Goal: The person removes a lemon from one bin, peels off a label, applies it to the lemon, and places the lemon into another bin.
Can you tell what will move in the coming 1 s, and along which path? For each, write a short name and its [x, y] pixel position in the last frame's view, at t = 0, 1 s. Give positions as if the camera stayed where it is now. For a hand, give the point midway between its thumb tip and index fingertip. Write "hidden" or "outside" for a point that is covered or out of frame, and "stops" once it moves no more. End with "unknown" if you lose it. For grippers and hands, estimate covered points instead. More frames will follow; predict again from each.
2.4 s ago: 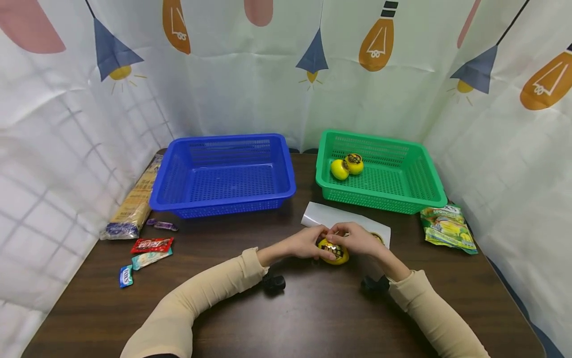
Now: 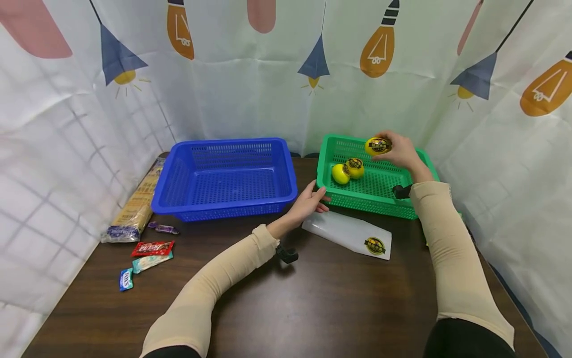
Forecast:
yellow lemon with black and gold label: [378, 146] [373, 177]
right hand: [368, 147] [367, 178]

